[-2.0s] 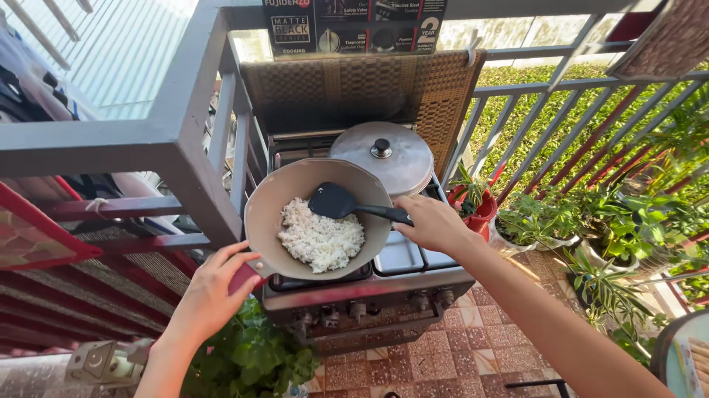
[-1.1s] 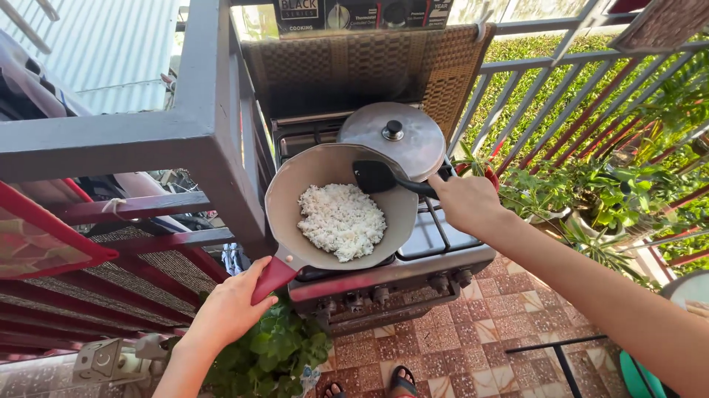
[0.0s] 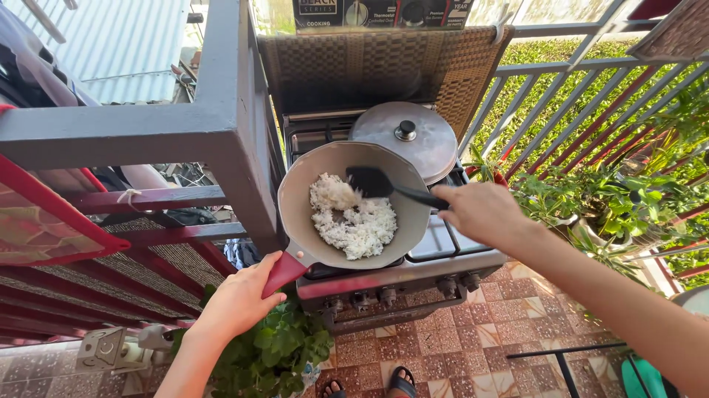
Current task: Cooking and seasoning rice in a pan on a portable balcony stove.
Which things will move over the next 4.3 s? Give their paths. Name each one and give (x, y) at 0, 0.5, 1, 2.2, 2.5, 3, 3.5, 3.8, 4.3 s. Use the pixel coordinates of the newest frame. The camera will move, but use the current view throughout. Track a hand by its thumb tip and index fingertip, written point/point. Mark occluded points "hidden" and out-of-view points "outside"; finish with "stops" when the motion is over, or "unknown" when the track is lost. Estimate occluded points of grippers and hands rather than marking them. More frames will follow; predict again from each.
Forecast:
black spatula: (397, 190) (399, 186) (374, 208) (426, 212) (413, 209) (381, 215) (371, 216) (405, 216) (390, 217)
left hand: (283, 297)/(278, 249) (284, 298)/(278, 253) (285, 302)/(272, 265) (286, 292)/(266, 278) (282, 297)/(268, 276) (276, 299)/(264, 284) (272, 302)/(263, 286) stops
right hand: (439, 217)/(436, 195) (471, 195)/(437, 188) (445, 212)/(406, 206) (449, 236)/(463, 236) (444, 234)/(457, 237) (416, 246)/(425, 231) (424, 240)/(417, 228) (459, 235)/(440, 227) (450, 226)/(423, 220)

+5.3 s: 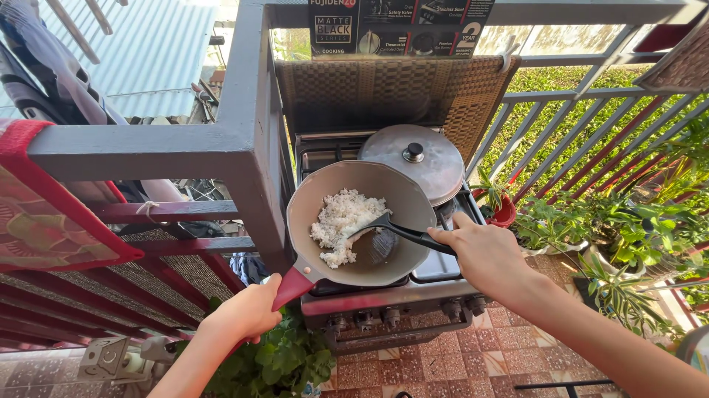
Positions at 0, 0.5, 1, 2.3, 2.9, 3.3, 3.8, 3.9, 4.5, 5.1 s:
black spatula: (393, 228) (382, 230) (379, 216) (387, 216) (378, 240) (388, 242) (383, 232) (381, 219) (363, 229) (394, 242)
right hand: (465, 247)/(432, 230) (437, 251)/(408, 234) (433, 233)/(407, 221) (443, 234)/(414, 219) (441, 267)/(411, 249) (448, 260)/(420, 246) (445, 246)/(411, 232) (442, 232)/(409, 221) (418, 247)/(390, 235) (464, 254)/(430, 239)

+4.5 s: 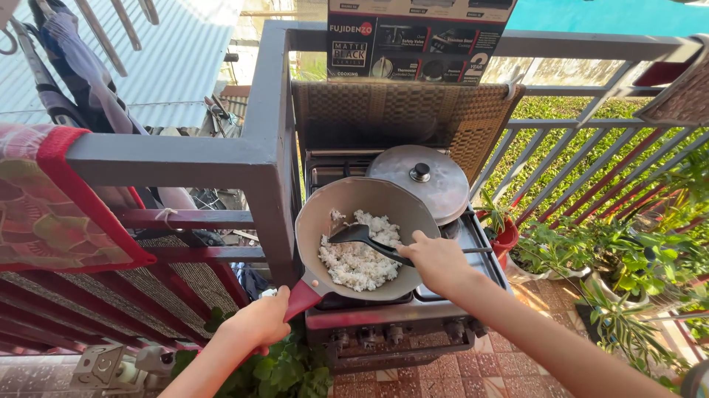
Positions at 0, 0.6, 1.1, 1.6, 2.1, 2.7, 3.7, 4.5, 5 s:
black spatula: (374, 244) (405, 257) (387, 258) (402, 233) (416, 234) (394, 245) (389, 252) (410, 244) (413, 251)
right hand: (427, 264)/(400, 251) (472, 271)/(440, 255) (443, 290)/(415, 264) (444, 266)/(430, 239) (445, 249)/(446, 243) (440, 279)/(434, 255) (426, 258)/(423, 251) (441, 240)/(437, 241) (436, 242)/(452, 249)

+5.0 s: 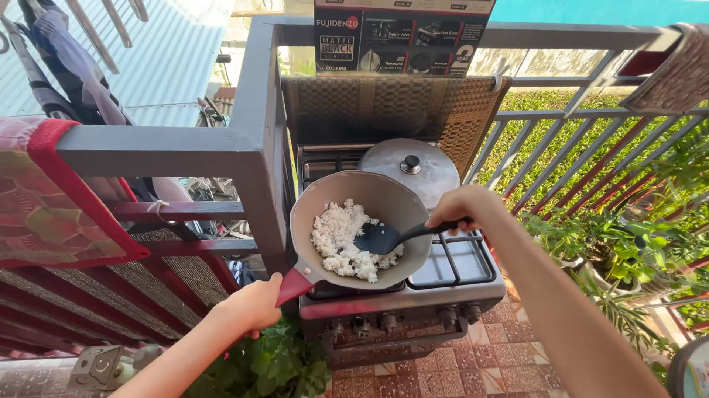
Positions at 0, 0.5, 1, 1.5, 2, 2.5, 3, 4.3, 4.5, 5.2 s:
black spatula: (405, 235) (402, 237) (411, 229) (427, 204) (402, 227) (391, 227) (390, 250) (411, 223) (418, 242) (407, 200)
right hand: (428, 226)/(443, 233) (423, 231)/(441, 235) (428, 214)/(448, 218) (444, 199)/(454, 206) (427, 223)/(432, 231) (435, 248)/(429, 231) (439, 273)/(429, 252) (448, 235)/(446, 223) (461, 249)/(457, 240) (441, 222)/(438, 209)

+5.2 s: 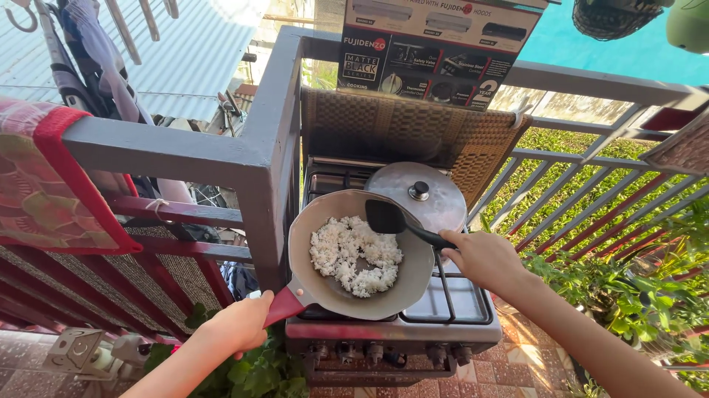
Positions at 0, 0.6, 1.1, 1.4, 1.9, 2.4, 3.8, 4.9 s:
black spatula: (410, 228) (366, 247) (378, 256) (385, 252) (383, 242) (375, 248) (398, 260) (419, 240)
right hand: (443, 255)/(441, 241) (418, 272)/(393, 253) (411, 289)/(397, 265) (425, 283)/(408, 260) (417, 278)/(401, 253) (405, 279)/(392, 254) (435, 293)/(418, 267) (454, 270)/(444, 249)

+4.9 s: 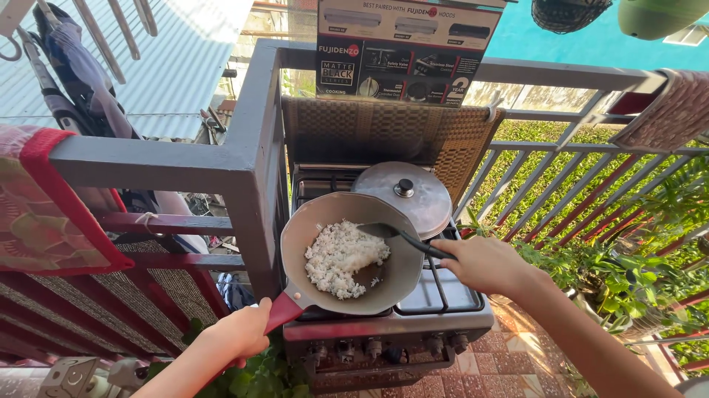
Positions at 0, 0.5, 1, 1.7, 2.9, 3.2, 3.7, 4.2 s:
black spatula: (408, 238) (395, 255) (409, 244) (366, 261) (361, 285) (389, 250) (373, 264) (372, 257)
right hand: (443, 263)/(432, 245) (421, 262)/(411, 260) (444, 267)/(441, 255) (403, 283)/(399, 275) (403, 303)/(403, 289) (419, 271)/(421, 259) (437, 274)/(400, 267) (426, 275)/(397, 259)

